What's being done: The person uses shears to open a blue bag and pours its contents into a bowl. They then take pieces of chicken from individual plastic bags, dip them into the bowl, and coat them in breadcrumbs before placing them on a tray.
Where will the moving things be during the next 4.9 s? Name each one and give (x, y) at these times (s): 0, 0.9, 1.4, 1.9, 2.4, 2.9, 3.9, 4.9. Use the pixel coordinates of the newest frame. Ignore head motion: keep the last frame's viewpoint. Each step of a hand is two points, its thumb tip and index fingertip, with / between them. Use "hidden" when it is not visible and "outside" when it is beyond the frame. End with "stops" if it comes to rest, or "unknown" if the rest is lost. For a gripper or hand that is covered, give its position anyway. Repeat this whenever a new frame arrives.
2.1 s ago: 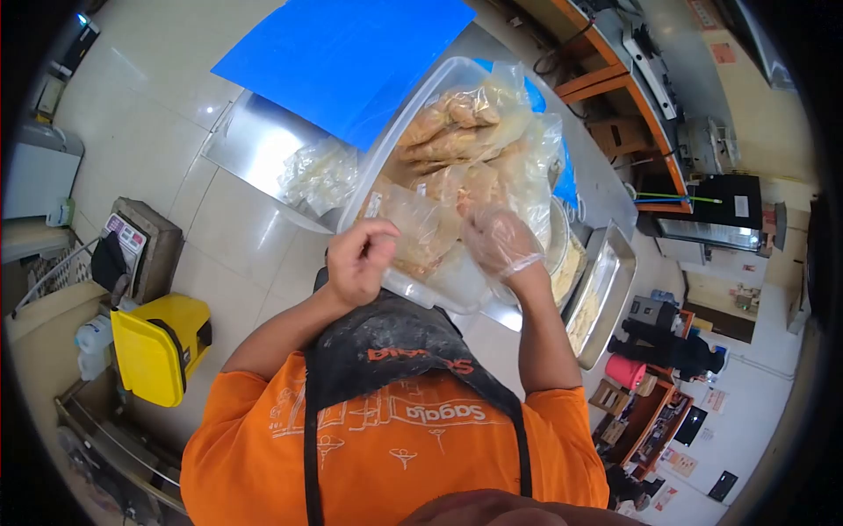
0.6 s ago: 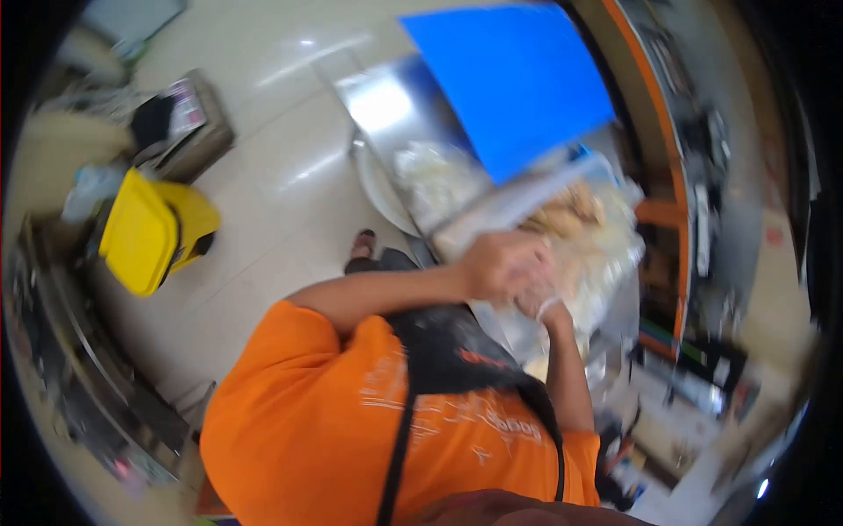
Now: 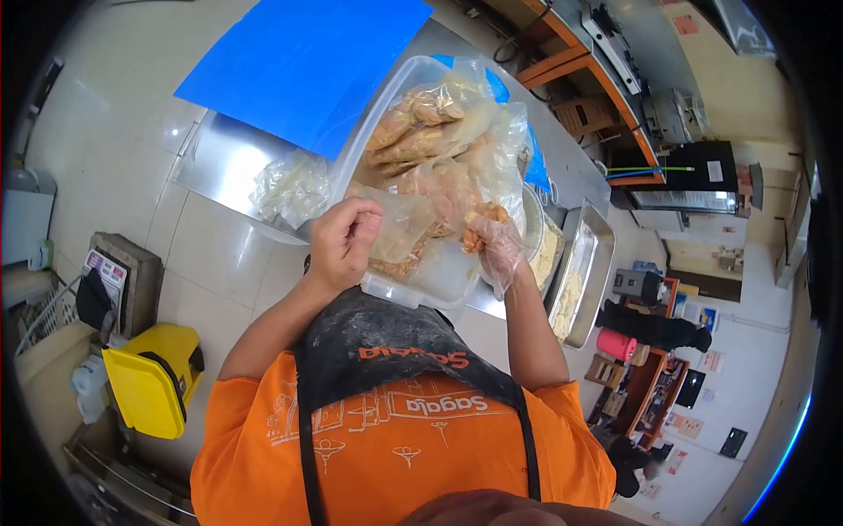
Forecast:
marinated chicken piece: (479, 227) (486, 216) (483, 218) (518, 238) (514, 236) (481, 235) (497, 240) (491, 249)
left hand: (371, 217)/(375, 215) (378, 213)/(379, 212) (379, 213)/(380, 212) (373, 208)/(379, 208) (359, 204)/(365, 200) (364, 202)/(368, 200) (369, 203)/(373, 201) (367, 208)/(373, 207)
right hand: (471, 215)/(468, 212) (493, 214)/(499, 209) (512, 222)/(510, 220) (550, 241)/(544, 239) (535, 243)/(535, 240) (488, 237)/(492, 240) (508, 235)/(515, 238) (493, 235)/(498, 235)

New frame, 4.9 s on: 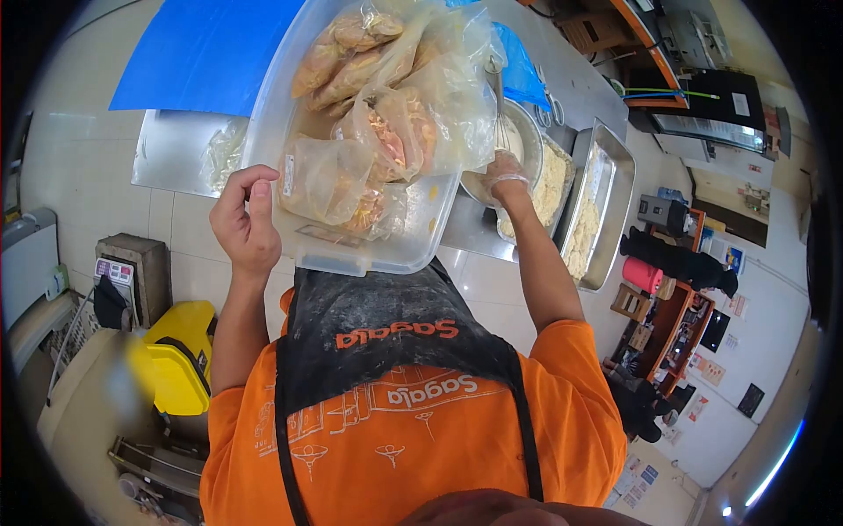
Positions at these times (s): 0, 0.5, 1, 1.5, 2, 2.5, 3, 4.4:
marinated chicken piece: (485, 181) (502, 165) (526, 177) (561, 196) (531, 214) (531, 214) hidden hidden
left hand: (259, 181)/(271, 175) (260, 180)/(273, 174) (257, 178)/(271, 173) (241, 172)/(256, 162) (244, 165)/(254, 159) (246, 164)/(255, 159) (252, 162)/(261, 159) (254, 163)/(265, 158)
right hand: (480, 166)/(488, 165) (519, 166)/(528, 174) (550, 177)/(552, 183) (570, 214)/(573, 214) (539, 183)/(549, 160) (541, 189)/(540, 170) (524, 183)/(535, 157) (540, 164)/(553, 162)

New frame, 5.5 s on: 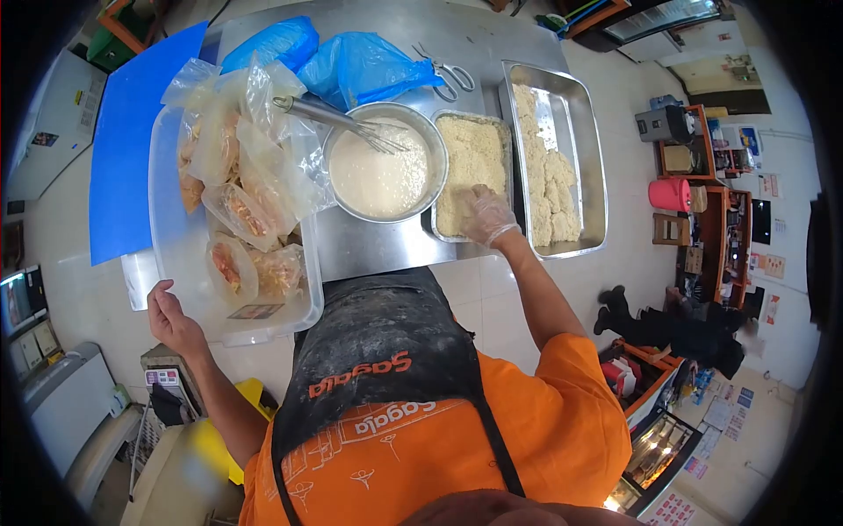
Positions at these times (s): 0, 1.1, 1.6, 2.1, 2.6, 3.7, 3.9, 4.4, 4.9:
marinated chicken piece: (468, 208) (579, 144) (557, 152) stops
small clear plastic bag of chicken: (230, 267) (230, 267) (230, 267) hidden hidden (205, 281) (201, 277) (214, 281) (213, 277)
left hand: (158, 292)/(169, 282) (151, 295)/(159, 286) (154, 288)/(160, 287) (154, 295)/(158, 294) (163, 303)/(168, 295) (149, 333)/(150, 313) (154, 332)/(149, 316) (162, 321)/(162, 310) (161, 318)/(164, 309)
right hand: (467, 213)/(467, 198) (584, 142)/(584, 141) (563, 141)/(561, 142) (588, 123)/(591, 129) (584, 139)/(588, 132) (211, 286)/(211, 278) (218, 282)/(218, 272) stops

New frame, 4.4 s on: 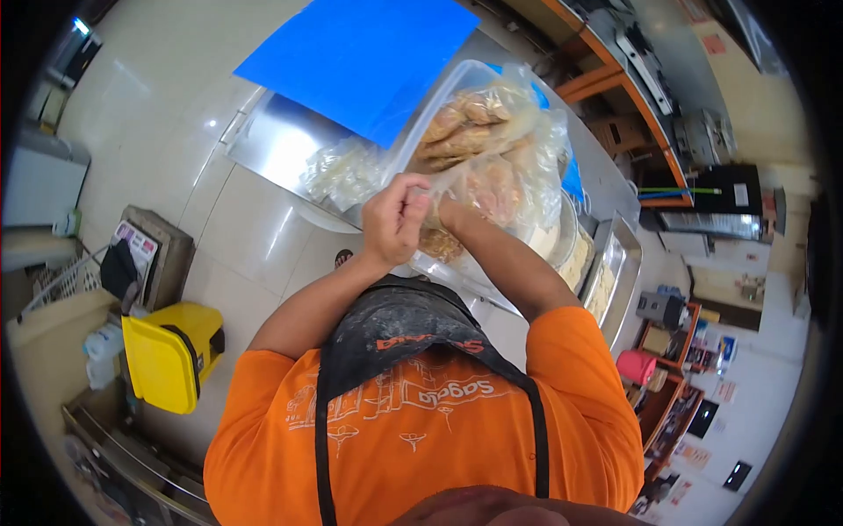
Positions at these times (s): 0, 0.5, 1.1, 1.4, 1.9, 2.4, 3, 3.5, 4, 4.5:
marinated chicken piece: hidden hidden hidden hidden (466, 212) (517, 220) (532, 201) (527, 219) (519, 218) (567, 238)
left hand: (423, 196)/(423, 188) (421, 193)/(422, 189) (420, 195)/(425, 193) (421, 196)/(423, 194) (424, 198)/(425, 195) (428, 196)/(431, 195) (425, 193)/(428, 192) (420, 183)/(427, 183) stops
right hand: (395, 209)/(396, 200) (389, 213)/(389, 203) (392, 209)/(394, 199) (398, 208)/(399, 199) (478, 217)/(472, 209) (535, 210)/(531, 213) (550, 200)/(543, 187) (553, 213)/(542, 215) (548, 232)/(537, 228) (583, 239)/(575, 240)

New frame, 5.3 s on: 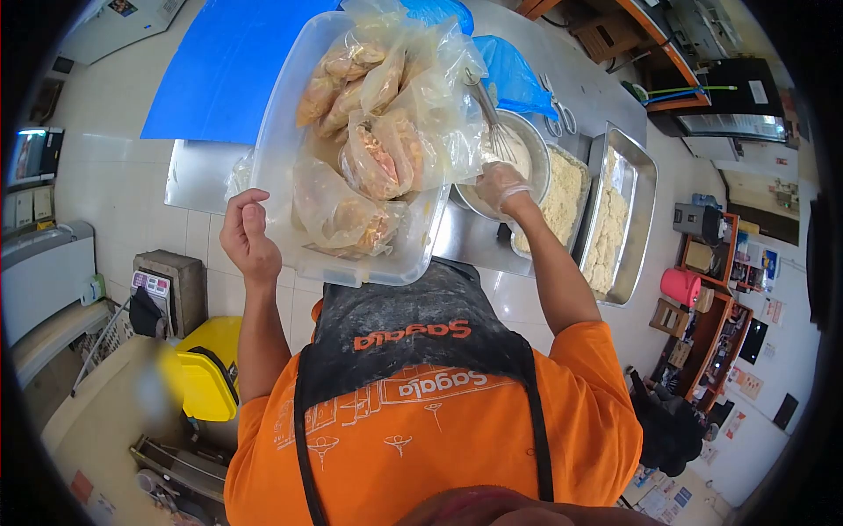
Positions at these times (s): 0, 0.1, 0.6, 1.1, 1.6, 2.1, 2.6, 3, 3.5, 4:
marinated chicken piece: (482, 183) (484, 181) (497, 183) (495, 187) (520, 178) (589, 198) (556, 212) (556, 212) (556, 212) hidden
left hand: (249, 203)/(262, 193) (249, 202)/(263, 192) (252, 201)/(266, 192) (290, 191)/(293, 193) (278, 191)/(288, 192) (271, 186)/(281, 182) (262, 187)/(269, 183) (267, 182)/(273, 178) (259, 186)/(263, 183) (259, 187)/(263, 184)
right hand: (477, 179)/(484, 183) (484, 181)/(491, 188) (495, 177)/(504, 182) (512, 181)/(517, 192) (554, 179)/(551, 191) (600, 196)/(605, 205) (557, 231)/(568, 224) (544, 233)/(556, 226) (553, 189)/(562, 175) (563, 191)/(561, 175)

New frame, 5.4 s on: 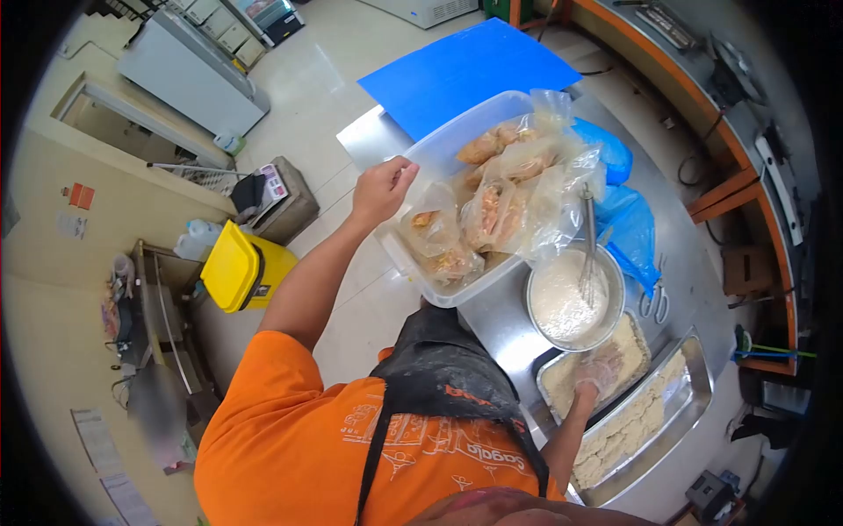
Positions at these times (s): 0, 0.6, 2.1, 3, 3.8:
marinated chicken piece: hidden hidden (664, 398) (677, 369) hidden
left hand: (416, 168)/(412, 170) (401, 164)/(407, 171) (413, 161)/(403, 164) (388, 161)/(396, 171) (371, 166)/(385, 178)
right hand: (589, 350)/(618, 346) (583, 380)/(598, 366) (673, 408)/(674, 406) (687, 370)/(689, 373) (432, 228)/(436, 222)

